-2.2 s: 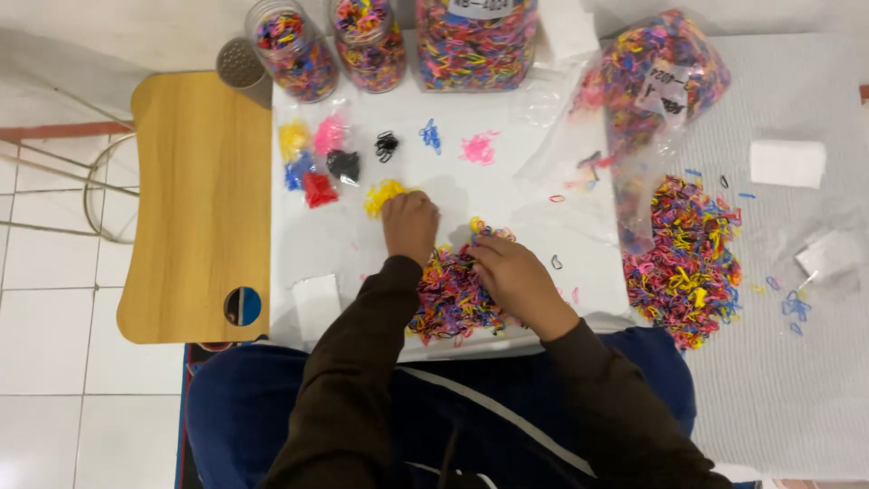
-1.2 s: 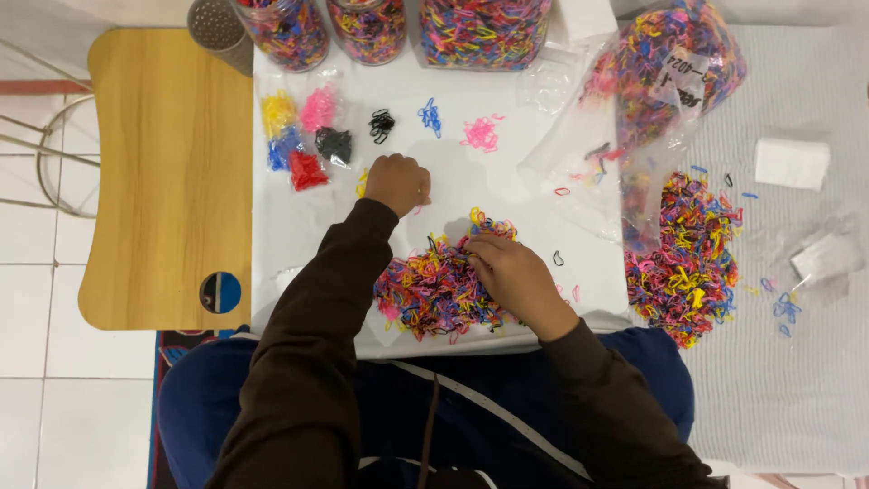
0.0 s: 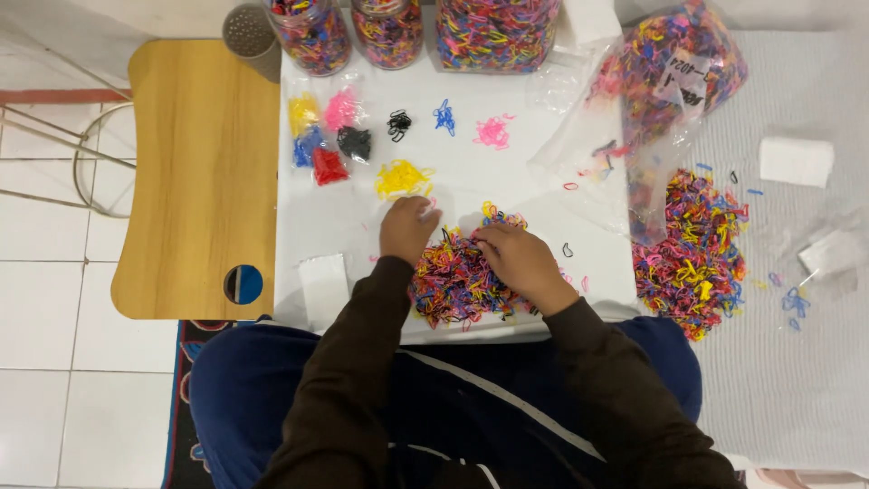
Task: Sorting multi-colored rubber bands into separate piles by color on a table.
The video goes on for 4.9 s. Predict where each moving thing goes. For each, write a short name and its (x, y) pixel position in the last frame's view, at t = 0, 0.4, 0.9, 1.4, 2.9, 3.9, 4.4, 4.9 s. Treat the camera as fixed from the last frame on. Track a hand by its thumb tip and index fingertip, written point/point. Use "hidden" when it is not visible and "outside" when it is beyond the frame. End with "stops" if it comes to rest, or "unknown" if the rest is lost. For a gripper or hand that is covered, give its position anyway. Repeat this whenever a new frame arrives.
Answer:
pile of mixed-color rubber bands: (459, 280) (459, 280) (459, 280) (452, 276) (429, 264) (358, 266) stops
red rubber band: hidden hidden hidden hidden hidden hidden (415, 238) (321, 199)
pink rubber band: (429, 205) (468, 164) hidden hidden hidden hidden hidden hidden
left hand: (437, 214)/(428, 205) (472, 168)/(463, 174) (478, 197)/(480, 176) (432, 292)/(434, 273) (432, 283)/(433, 251) (442, 271)/(444, 255) (424, 248)/(423, 234) (329, 202)/(322, 198)
right hand: (480, 244)/(475, 237) (487, 233)/(483, 227) (516, 224)/(511, 216) (489, 269)/(488, 247) (491, 218)/(492, 212) (445, 273)/(441, 265) (433, 263)/(422, 242) (493, 213)/(485, 199)

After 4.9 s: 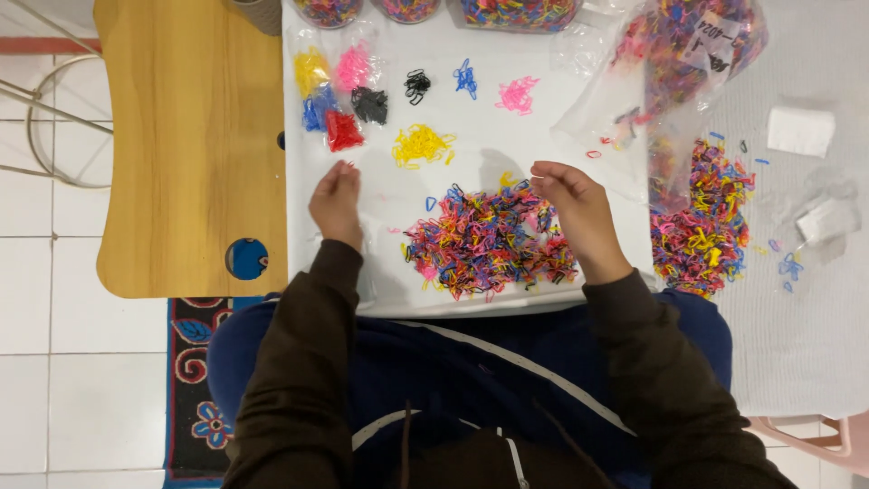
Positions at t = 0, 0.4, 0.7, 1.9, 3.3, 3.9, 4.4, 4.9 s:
left hand: (352, 170)/(342, 165) (380, 185)/(359, 167) (464, 260)/(465, 236) (466, 217)/(464, 213) (459, 202)/(457, 199) (463, 211)/(462, 211) (462, 209)/(463, 209) (470, 223)/(466, 219)
right hand: (543, 181)/(533, 167) (495, 224)/(484, 211) (482, 235)/(474, 225) (477, 226)/(479, 217) (507, 194)/(482, 195) (481, 210)/(478, 207) (488, 207)/(481, 200) (482, 212)/(474, 203)

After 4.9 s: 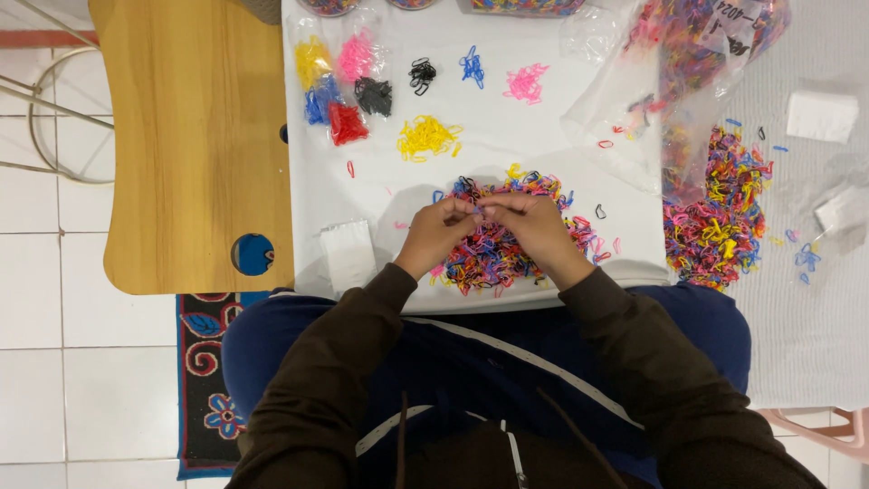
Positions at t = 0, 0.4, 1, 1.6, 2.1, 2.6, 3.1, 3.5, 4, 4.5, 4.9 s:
pink rubber band: (479, 212) (465, 164) (521, 94) hidden hidden hidden hidden hidden hidden hidden hidden
blue rubber band: hidden (532, 163) (555, 147) (506, 131) hidden hidden hidden hidden hidden hidden hidden
black rubber band: hidden hidden hidden hidden hidden hidden (502, 188) (374, 143) (414, 67) hidden hidden
left hand: (478, 218)/(474, 213) (472, 167)/(467, 169) (528, 105)/(524, 95) (493, 120)/(502, 120) (432, 34)/(440, 42) (528, 189)/(521, 176) (496, 187)/(495, 180) (384, 137)/(378, 136) (416, 74)/(409, 67) (486, 229)/(484, 205) (471, 239)/(469, 214)
right hand: (490, 207)/(482, 198) (546, 166)/(539, 159) (572, 150)/(565, 145) (539, 171)/(531, 163) (549, 162)/(540, 152) (518, 182)/(514, 184) (536, 183)/(515, 194) (556, 182)/(535, 187) (579, 170)/(558, 173) (532, 194)/(529, 178) (509, 212)/(507, 203)

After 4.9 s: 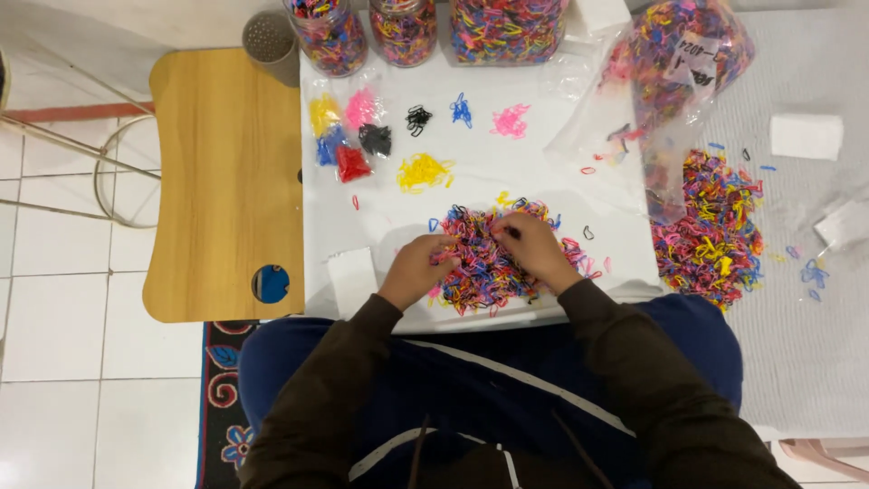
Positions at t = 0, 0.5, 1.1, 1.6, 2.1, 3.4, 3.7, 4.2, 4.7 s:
left hand: (458, 260)/(456, 238) (471, 255)/(465, 221) (467, 242)/(465, 233) (453, 226)/(455, 227) (463, 238)/(464, 238) stops
right hand: (495, 237)/(493, 228) (491, 224)/(483, 219) (473, 248)/(471, 232) (487, 232)/(480, 227) (466, 251)/(470, 237) (475, 235)/(474, 233) stops

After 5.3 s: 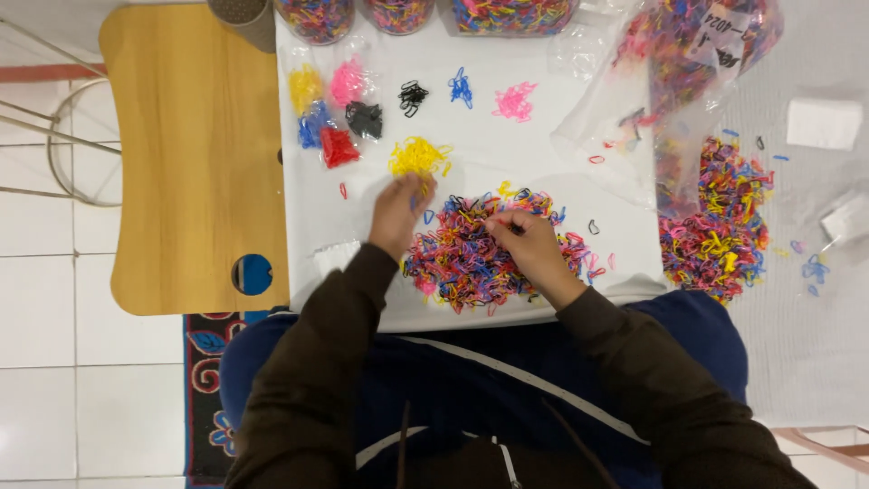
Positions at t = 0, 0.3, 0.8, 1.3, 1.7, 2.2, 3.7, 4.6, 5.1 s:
yellow rubber band: (420, 181) (411, 150) hidden hidden hidden hidden hidden hidden hidden
small bunch of red rubber bands: (492, 223) (497, 219) (503, 215) (503, 214) (511, 205) (476, 238) (483, 225) stops
left hand: (415, 179)/(419, 176) (407, 160)/(404, 142) (393, 153)/(408, 155) (435, 108)/(432, 92) (443, 73)/(438, 63) (475, 242)/(476, 230) (481, 235)/(473, 210) (470, 235)/(473, 227) (469, 238)/(479, 228)
right hand: (489, 224)/(488, 222) (494, 219)/(492, 217) (499, 215)/(498, 211) (501, 216)/(500, 213) (512, 206)/(507, 213) (485, 229)/(475, 231) (497, 228)/(485, 208) (496, 237)/(477, 210) (496, 236)/(477, 211)

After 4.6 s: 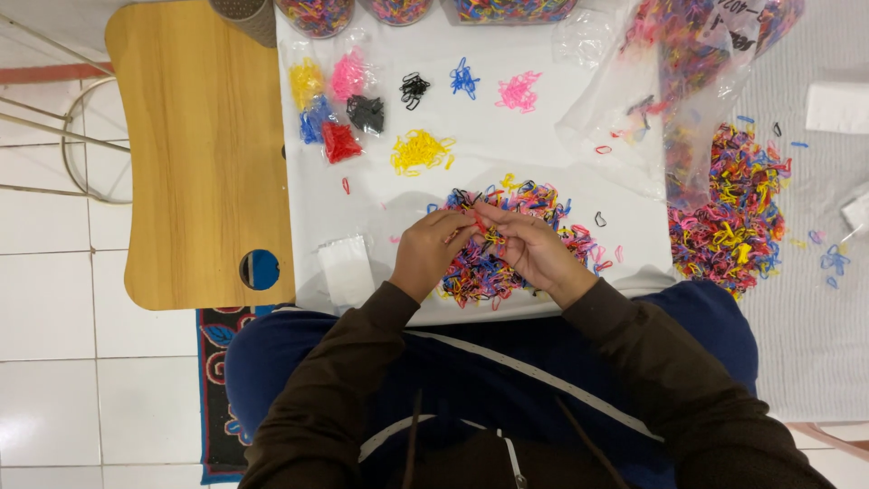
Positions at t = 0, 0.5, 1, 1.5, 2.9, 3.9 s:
small bunch of red rubber bands: (479, 221) (481, 222) (475, 222) (449, 205) (353, 184) (353, 184)
left hand: (472, 229)/(475, 221) (470, 232)/(481, 222) (469, 225)/(475, 215) (440, 203)/(445, 205) (408, 226)/(404, 221) (374, 222)/(382, 214)
right hand: (498, 231)/(479, 203) (499, 230)/(479, 204) (514, 231)/(482, 208) (505, 224)/(472, 204) (517, 207)/(489, 189) (495, 245)/(485, 234)

